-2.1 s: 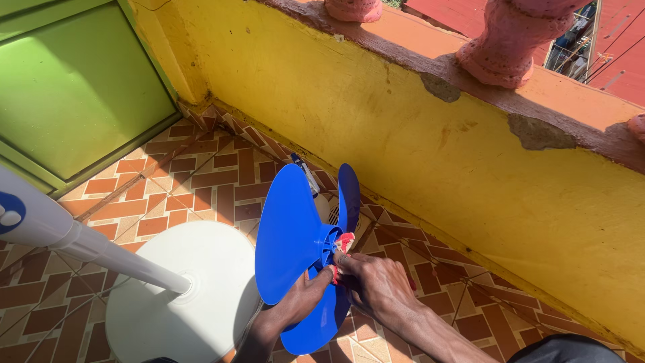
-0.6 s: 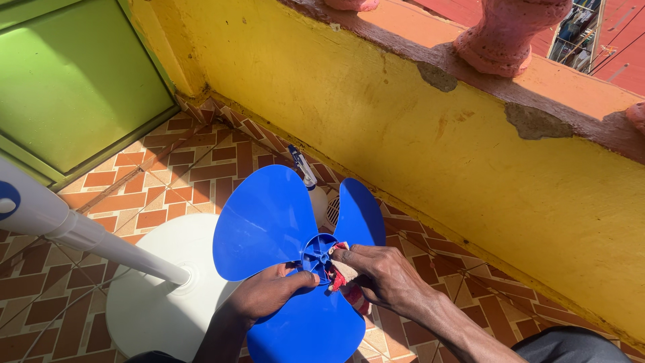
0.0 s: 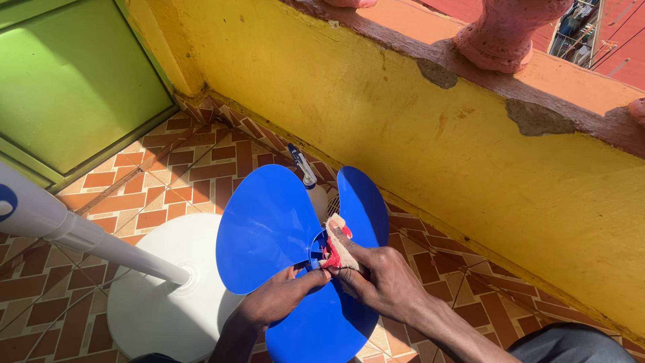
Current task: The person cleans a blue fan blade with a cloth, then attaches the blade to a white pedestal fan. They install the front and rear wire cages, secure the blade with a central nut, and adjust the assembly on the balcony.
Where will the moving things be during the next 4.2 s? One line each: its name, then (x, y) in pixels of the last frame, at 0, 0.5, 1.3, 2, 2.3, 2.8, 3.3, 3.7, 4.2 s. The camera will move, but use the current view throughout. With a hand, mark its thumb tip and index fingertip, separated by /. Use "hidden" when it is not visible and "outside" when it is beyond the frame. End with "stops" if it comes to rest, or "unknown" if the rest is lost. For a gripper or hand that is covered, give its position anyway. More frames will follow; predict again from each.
blue fan blade: (316, 256) (318, 260) (318, 238) (324, 238) (326, 250) (320, 260) (324, 263) (325, 261) (320, 251)
red and white cloth: (338, 247) (338, 263) (380, 253) (385, 263) (333, 263) (332, 309) (335, 321) (335, 312) (371, 279)
left hand: (327, 273)/(333, 269) (330, 283)/(332, 265) (331, 274)/(313, 253) (312, 286)/(309, 280) (322, 287)/(324, 273) (318, 294)/(329, 272) (319, 300)/(327, 282) (323, 300)/(323, 285) (322, 285)/(320, 255)
right hand: (337, 272)/(332, 249) (328, 276)/(319, 255) (379, 237)/(358, 219) (327, 281)/(318, 259) (332, 293)/(325, 286) (324, 300)/(309, 280) (314, 300)/(306, 284) (325, 296)/(313, 284) (360, 276)/(350, 263)

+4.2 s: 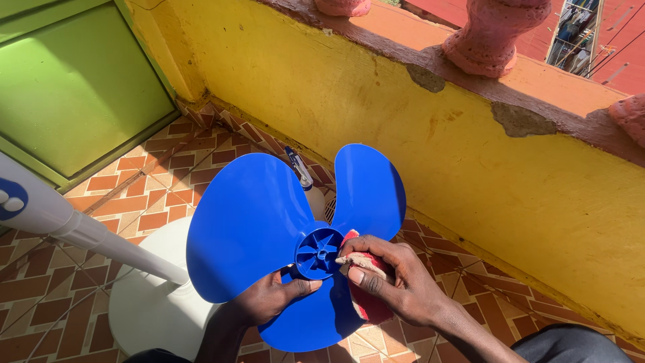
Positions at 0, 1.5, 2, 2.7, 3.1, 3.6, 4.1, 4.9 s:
blue fan blade: (315, 252) (302, 245) (314, 248) (439, 270) outside outside outside outside
red and white cloth: (365, 277) (374, 256) (428, 237) (583, 346) outside outside outside outside
left hand: (318, 285)/(316, 255) (304, 274)/(310, 251) (318, 279)/(331, 260) (383, 257)/(387, 259) (588, 357)/(577, 356) outside (482, 361)/outside outside
right hand: (353, 275)/(344, 263) (365, 222)/(370, 231) (410, 201)/(407, 198) (556, 287)/(538, 296) outside outside outside outside

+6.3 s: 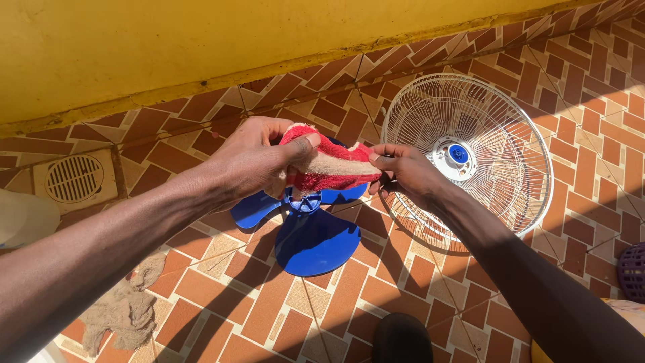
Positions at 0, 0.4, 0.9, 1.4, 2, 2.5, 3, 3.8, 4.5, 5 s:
red and white cloth: (328, 164) (323, 193) (277, 208) (211, 185) (227, 199) stops
white plastic ring nut: (456, 158) (449, 156) (442, 154) (441, 151) (377, 169) (318, 140) (285, 148) (301, 173) (301, 208) (326, 203)
blue cap nut: (459, 154) (455, 152) (452, 150) (428, 164) (383, 190) (364, 194) (324, 204) hidden hidden hidden
front wire cage with open ring: (465, 161) (465, 161) (465, 161) (465, 161) (465, 161) (465, 161) (465, 161) (465, 161) (455, 165) (474, 146)
left hand: (313, 143)/(317, 162) (346, 137)/(333, 152) (301, 179)/(278, 194) (254, 182)/(238, 189) (359, 188)/(346, 143) (330, 142)/(325, 116) (281, 133)/(287, 131) (295, 155)/(303, 148) (315, 171)/(322, 180) (347, 156)/(347, 171)
right hand: (372, 157)/(364, 161) (417, 149)/(408, 154) (444, 163)/(447, 149) (440, 145)/(438, 135) (402, 149)/(367, 155) (362, 176)/(352, 176) (317, 205)/(318, 197) (344, 192)/(339, 190) (432, 180)/(435, 181) (426, 168)/(435, 173)

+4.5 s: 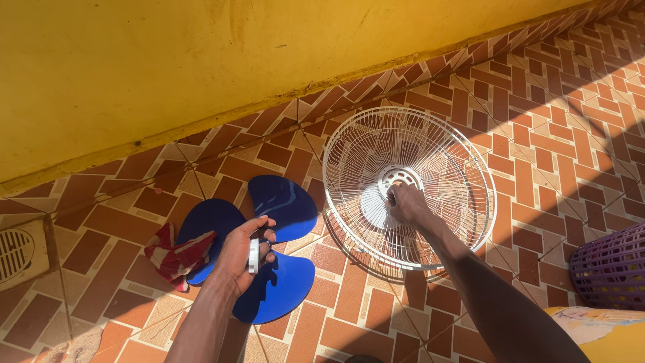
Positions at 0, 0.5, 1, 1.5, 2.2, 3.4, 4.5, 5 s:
white plastic ring nut: (254, 256) (279, 248) (197, 275) (117, 291) (95, 301) (273, 260) (319, 274) (185, 296)
front wire cage with open ring: (407, 187) (411, 173) (323, 210) (247, 222) (203, 227) (195, 242) (198, 248) (198, 248)
white round cover disc: (379, 207) (379, 207) (379, 207) (379, 207) (379, 207) (380, 212) (337, 212) (215, 239)
left hand: (263, 217)/(272, 225) (290, 199)/(297, 212) (202, 227)/(221, 239) (121, 248)/(133, 265) (90, 290)/(86, 296) (286, 206)/(297, 207) (323, 217)/(333, 213) (177, 260)/(187, 262)
right hand: (389, 203)/(393, 203) (376, 196)/(386, 199) (309, 231)/(308, 212) (339, 196)/(354, 172) (297, 210)/(297, 199) (362, 205)/(394, 177) (330, 208)/(347, 182) (238, 231)/(239, 215)

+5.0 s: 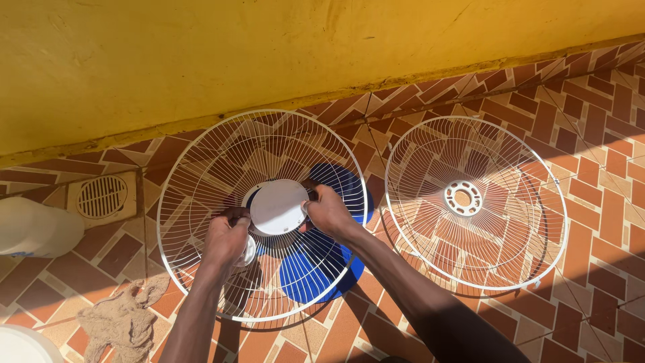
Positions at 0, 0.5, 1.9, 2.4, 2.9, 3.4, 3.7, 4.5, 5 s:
white plastic ring nut: (246, 252) (247, 252) (406, 256) (347, 259) (131, 325) outside outside hidden hidden
rear wire cage with clips and slotted hub: (468, 200) (468, 200) (473, 195) (481, 135) (241, 87) outside hidden hidden hidden
white round cover disc: (278, 207) (276, 206) (276, 226) (276, 226) (276, 226) (276, 226) (276, 226) hidden hidden
left hand: (245, 218)/(252, 222) (248, 220)/(251, 223) (407, 231)/(405, 227) (339, 212)/(351, 199) (85, 260)/(99, 229) outside outside unknown
right hand: (304, 203)/(304, 188) (299, 217)/(310, 196) (472, 197)/(465, 196) (454, 146)/(456, 141) (237, 129)/(226, 111) outside unknown

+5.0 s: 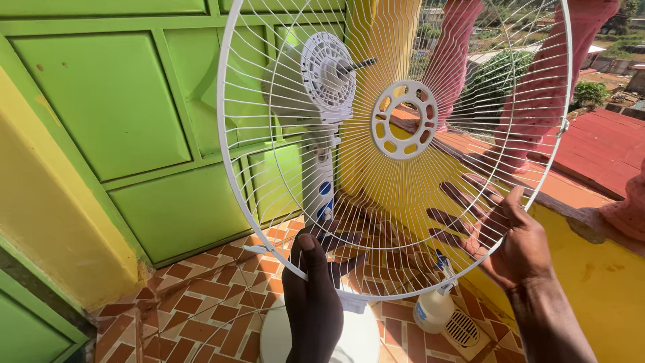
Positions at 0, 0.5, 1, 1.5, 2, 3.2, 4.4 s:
white plastic ring nut: (351, 302) hidden hidden hidden (269, 209) (284, 259) (316, 241)
rear wire cage with clips and slotted hub: (403, 120) (373, 89) (322, 75) (324, 75) (332, 73) (323, 75) (328, 74)
left hand: (307, 250)/(331, 238) (337, 264)/(311, 231) (335, 204)/(303, 176) (337, 186)/(312, 154) (206, 165)/(262, 150) (264, 193)/(272, 193) (255, 187)/(285, 212)
right hand: (521, 191)/(478, 183) (481, 152)/(443, 147) (469, 129)/(419, 130) (480, 133)/(425, 134) (464, 133)/(417, 131) (429, 147)/(394, 157) (315, 244)/(304, 242)

